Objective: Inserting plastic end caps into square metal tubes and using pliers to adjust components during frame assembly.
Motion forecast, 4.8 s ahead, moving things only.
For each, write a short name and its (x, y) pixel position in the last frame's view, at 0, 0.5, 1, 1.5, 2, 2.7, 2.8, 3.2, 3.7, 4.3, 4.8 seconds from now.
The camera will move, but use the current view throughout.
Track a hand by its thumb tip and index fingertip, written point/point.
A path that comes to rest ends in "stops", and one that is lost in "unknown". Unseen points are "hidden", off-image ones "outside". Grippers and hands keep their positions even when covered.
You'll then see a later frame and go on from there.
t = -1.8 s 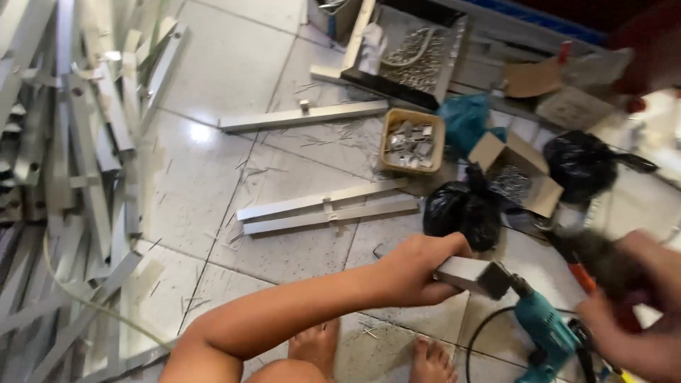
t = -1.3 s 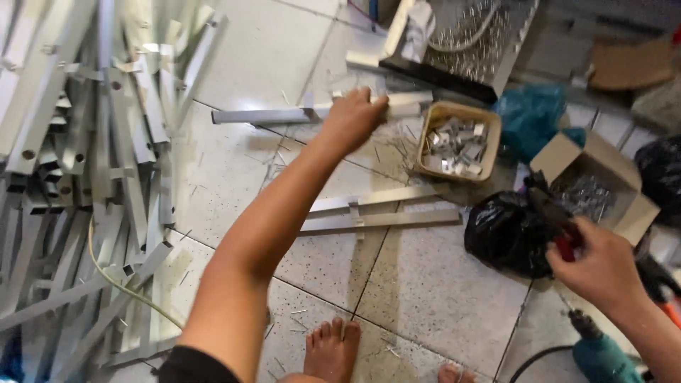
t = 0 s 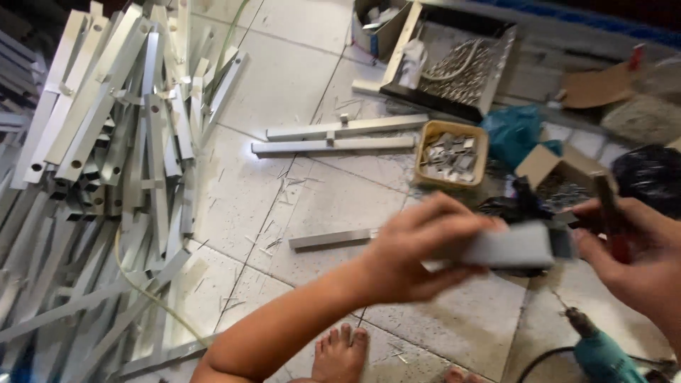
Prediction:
red-handled pliers: (612, 218) (630, 317) (599, 319) (577, 311) (560, 334) outside (586, 341) outside (627, 293) (469, 242) (509, 239)
square metal tube with bracket: (473, 247) (488, 298) (474, 295) (475, 303) (447, 298) (462, 304) (454, 307) (461, 306) (393, 271) (346, 260) (346, 267)
black plastic end cap: (562, 243) (579, 307) hidden hidden hidden (511, 334) (498, 345) (499, 338) (377, 269) (265, 255) (266, 255)
left hand: (479, 263)/(487, 222) (512, 326)/(529, 294) (510, 323)/(526, 293) (503, 329)/(520, 302) (507, 347)/(522, 334) (493, 351)/(506, 328) (485, 376)/(497, 335) (501, 366)/(485, 341) (412, 282)/(409, 267) (281, 274)/(266, 271) (413, 257)/(418, 244)
right hand: (578, 243)/(580, 216) (593, 340)/(593, 289) (601, 356)/(585, 311) (588, 354)/(574, 308) outside/(557, 330) outside/(671, 381) outside/(611, 362) outside/(631, 381) (587, 321)/(604, 317) (484, 249)/(488, 237) (500, 253)/(502, 230)

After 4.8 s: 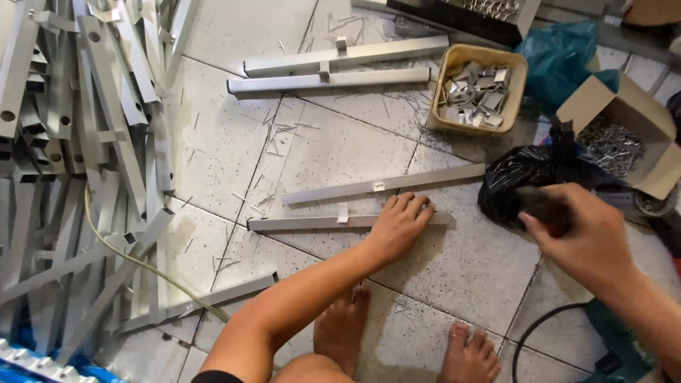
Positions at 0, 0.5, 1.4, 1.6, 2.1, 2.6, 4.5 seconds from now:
red-handled pliers: (548, 211) outside outside outside outside outside outside
square metal tube with bracket: (346, 222) (419, 250) (431, 268) (432, 267) (462, 302) (435, 302) (422, 198)
black plastic end cap: (250, 224) (288, 259) (307, 270) (306, 267) (341, 288) (309, 304) hidden
black plastic end cap: hidden (587, 291) (617, 323) (617, 318) outside outside hidden
left hand: (423, 222)/(430, 207) (508, 297)/(526, 272) (528, 335)/(553, 311) (529, 335)/(554, 309) outside/(575, 368) outside/(510, 360) (498, 219)/(522, 186)
right hand: (533, 226)/(541, 199) (584, 312)/(662, 316) (634, 374)/(632, 329) (625, 370)/(672, 375) outside outside (648, 241)/(663, 193)

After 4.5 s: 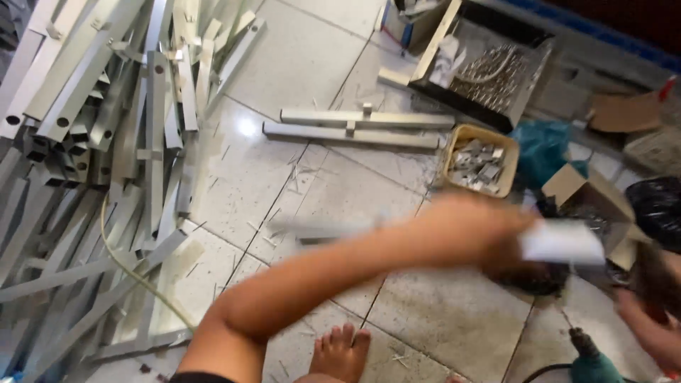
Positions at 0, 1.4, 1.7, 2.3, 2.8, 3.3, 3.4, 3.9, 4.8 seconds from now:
red-handled pliers: (654, 282) (549, 257) (610, 278) (664, 359) outside outside outside outside outside
square metal tube with bracket: (447, 234) (349, 161) stops
square metal tube with bracket: hidden (404, 241) (516, 299) (584, 354) (599, 357) (573, 362) (568, 358) (549, 347) (544, 361)
black plastic end cap: hidden hidden hidden (602, 336) outside outside outside outside outside
left hand: (512, 253)/(530, 230) (416, 244)/(428, 221) (532, 315)/(533, 276) (602, 363)/(622, 348) (619, 373)/(639, 345) outside/(634, 379) outside outside outside
right hand: (625, 302)/(632, 261) (549, 266)/(550, 248) (573, 291)/(592, 277) (620, 353)/(644, 349) outside outside outside outside outside

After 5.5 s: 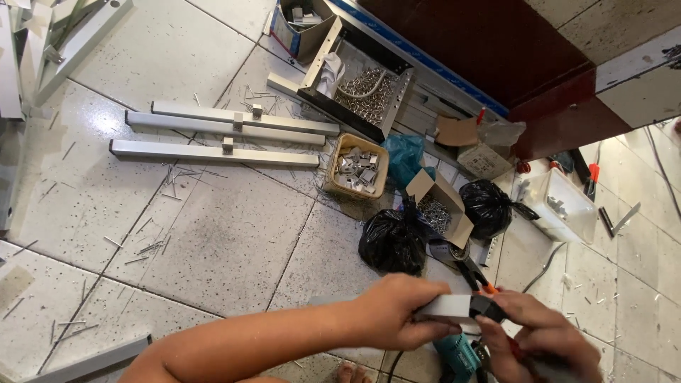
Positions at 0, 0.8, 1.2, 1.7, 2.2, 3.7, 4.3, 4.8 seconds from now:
red-handled pliers: (537, 360) (561, 370) (541, 381) (580, 366) (516, 341) (491, 274) (377, 234) (450, 234)
square metal tube with bracket: (394, 304) (396, 317) (403, 318) (404, 311) (401, 305) (315, 240) (241, 253) (290, 252)
black plastic end cap: (486, 309) (490, 340) (496, 336) (480, 326) (482, 312) hidden (151, 207) (192, 228)
left hand: (449, 328)/(448, 313) (449, 352)/(444, 335) (451, 348)/(448, 333) (451, 342)/(435, 324) (446, 329)/(438, 316) (324, 243)/(314, 235) (253, 252)/(215, 228) (367, 275)/(376, 256)
right hand: (480, 331)/(517, 341) (504, 376)/(550, 380) (502, 373)/(525, 381) (520, 376)/outside outside/(512, 315) (495, 301)/(500, 289) (395, 247)/(399, 235) (428, 244)/(441, 241)

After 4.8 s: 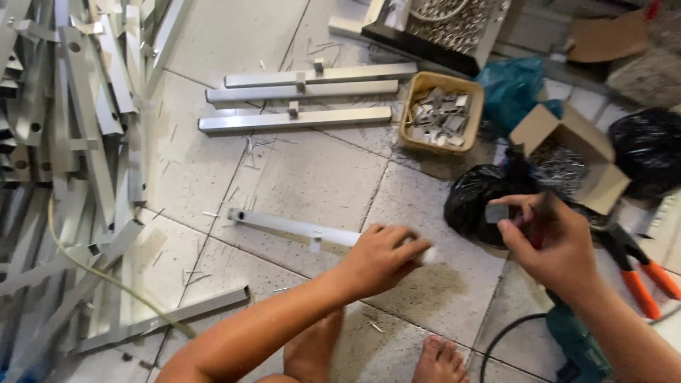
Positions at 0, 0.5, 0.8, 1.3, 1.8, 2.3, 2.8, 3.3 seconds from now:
red-handled pliers: (543, 218) outside outside outside outside outside outside (655, 353)
square metal tube with bracket: (330, 235) (428, 296) (418, 301) (433, 320) (436, 324) (416, 333) (424, 327) (444, 313)
black plastic end cap: (231, 215) (328, 273) (317, 277) (336, 298) (334, 311) (320, 313) (337, 282) (362, 270)
black plastic end cap: (497, 213) (577, 317) (570, 330) (586, 333) (588, 335) (551, 376) outside outside
left hand: (419, 262)/(429, 242) (525, 348)/(547, 311) (518, 362)/(533, 324) outside/(550, 345) (539, 382)/(534, 336) outside/(500, 354) outside/(501, 358) (524, 377)/(542, 352)
right hand: (506, 230)/(526, 227) (595, 354)/(650, 372) (589, 365)/(653, 379) (617, 365)/outside (600, 366)/outside outside outside outside

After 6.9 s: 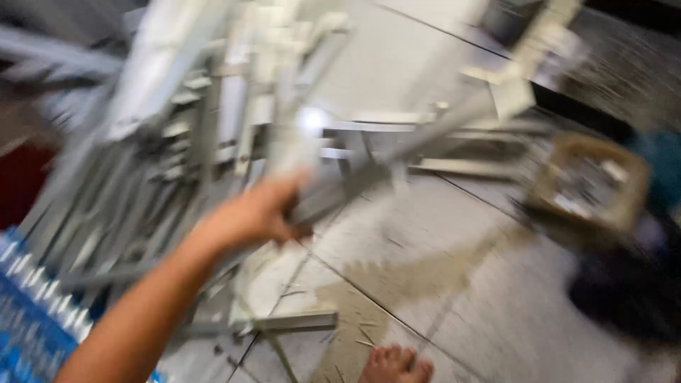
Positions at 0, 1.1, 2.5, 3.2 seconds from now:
red-handled pliers: hidden (562, 292) outside outside
square metal tube with bracket: (372, 170) (475, 273) outside outside
left hand: (304, 237)/(316, 187) (485, 288)/(483, 255) outside outside
right hand: (424, 367)/(414, 376) (592, 293)/(590, 289) outside outside

